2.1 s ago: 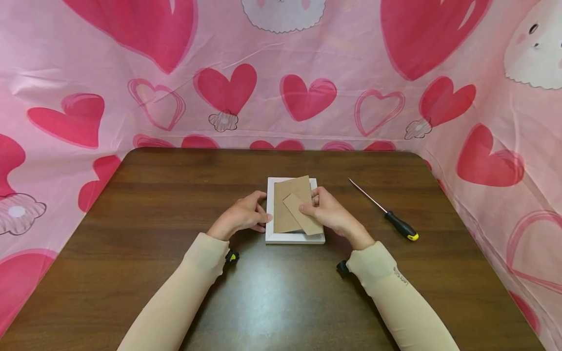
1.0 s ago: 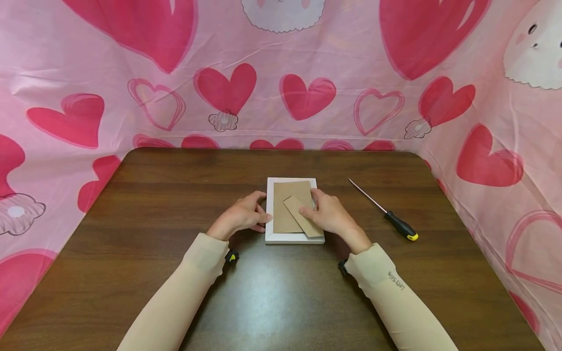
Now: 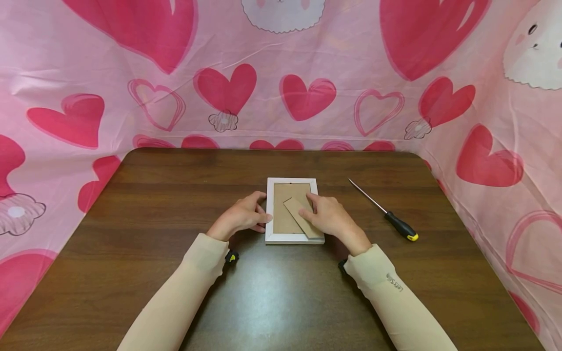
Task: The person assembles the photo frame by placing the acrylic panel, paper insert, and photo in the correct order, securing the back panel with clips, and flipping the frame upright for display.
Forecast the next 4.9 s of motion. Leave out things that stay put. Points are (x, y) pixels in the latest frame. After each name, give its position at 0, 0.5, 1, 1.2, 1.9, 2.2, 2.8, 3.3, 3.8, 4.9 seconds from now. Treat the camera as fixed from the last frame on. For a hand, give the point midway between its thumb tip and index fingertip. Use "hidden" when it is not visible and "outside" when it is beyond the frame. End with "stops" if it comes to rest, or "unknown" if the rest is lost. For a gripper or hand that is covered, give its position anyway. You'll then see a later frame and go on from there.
black and yellow screwdriver: (385, 213) (385, 213) (385, 213) (385, 213) (385, 213) (385, 213) (385, 213) (385, 213) (385, 212) (350, 188)
right hand: (303, 202) (302, 203) (303, 203) (303, 203) (304, 203) (304, 203) (344, 196) (396, 211) (392, 219) (354, 191)

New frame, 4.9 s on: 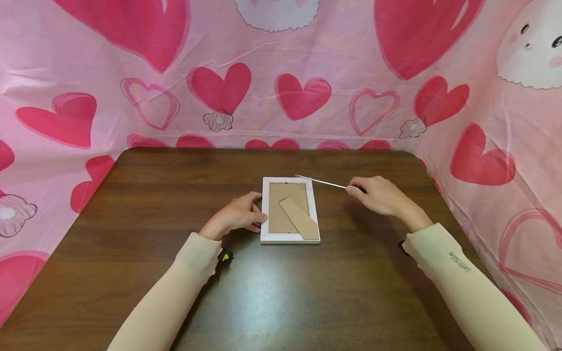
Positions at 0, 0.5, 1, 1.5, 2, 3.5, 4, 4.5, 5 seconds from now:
black and yellow screwdriver: (345, 187) (334, 187) (332, 187) (329, 182) (327, 182) (330, 187) (328, 187) (329, 192) (328, 203)
right hand: (349, 190) (338, 188) (339, 191) (335, 185) (332, 183) (337, 193) (338, 197) (341, 199) (337, 210)

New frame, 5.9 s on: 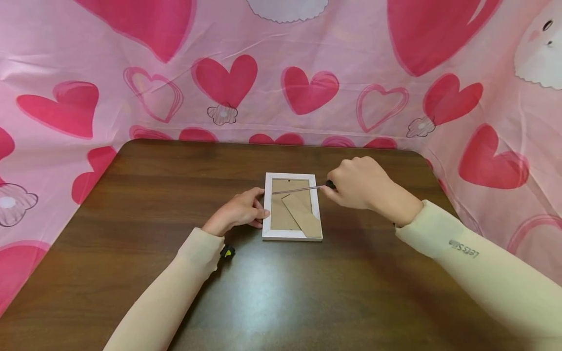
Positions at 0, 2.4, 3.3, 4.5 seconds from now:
black and yellow screwdriver: (323, 185) hidden (281, 177) (284, 176)

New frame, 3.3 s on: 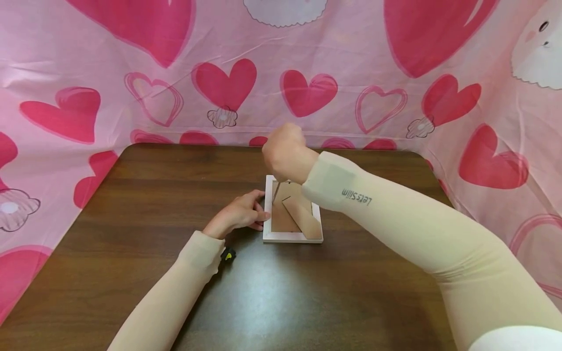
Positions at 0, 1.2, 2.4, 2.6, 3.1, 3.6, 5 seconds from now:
black and yellow screwdriver: (280, 179) (284, 178) (315, 195) (318, 201) (316, 212) (319, 211) (343, 220)
right hand: (283, 167) (290, 169) (327, 198) (330, 207) (329, 222) (332, 219) (356, 224)

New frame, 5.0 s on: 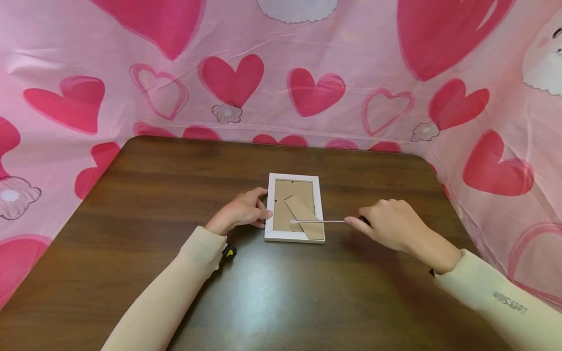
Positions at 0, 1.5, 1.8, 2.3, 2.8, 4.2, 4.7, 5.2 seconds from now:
black and yellow screwdriver: (347, 221) (343, 223) (339, 221) (343, 223) (346, 231) (341, 228) (341, 232) (350, 223)
right hand: (360, 226) (358, 223) (356, 223) (359, 226) (360, 234) (349, 233) (354, 241) (357, 229)

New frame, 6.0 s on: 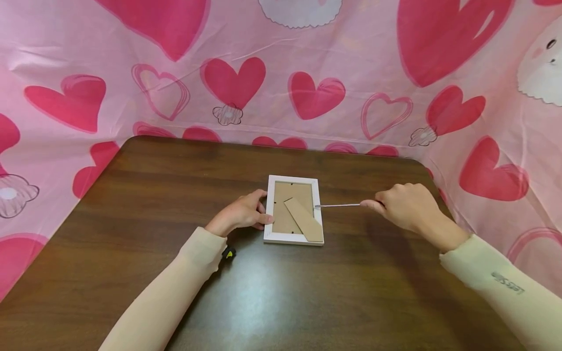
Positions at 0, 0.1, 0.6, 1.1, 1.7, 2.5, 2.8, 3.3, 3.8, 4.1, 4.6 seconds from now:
black and yellow screwdriver: (365, 205) (365, 205) (363, 206) (361, 204) (358, 202) (352, 200) (349, 199) (346, 199) (360, 196) (358, 203) (359, 206)
right hand: (378, 209) (377, 209) (375, 210) (375, 209) (373, 206) (367, 202) (365, 201) (360, 200) (367, 198) (364, 205) (364, 208)

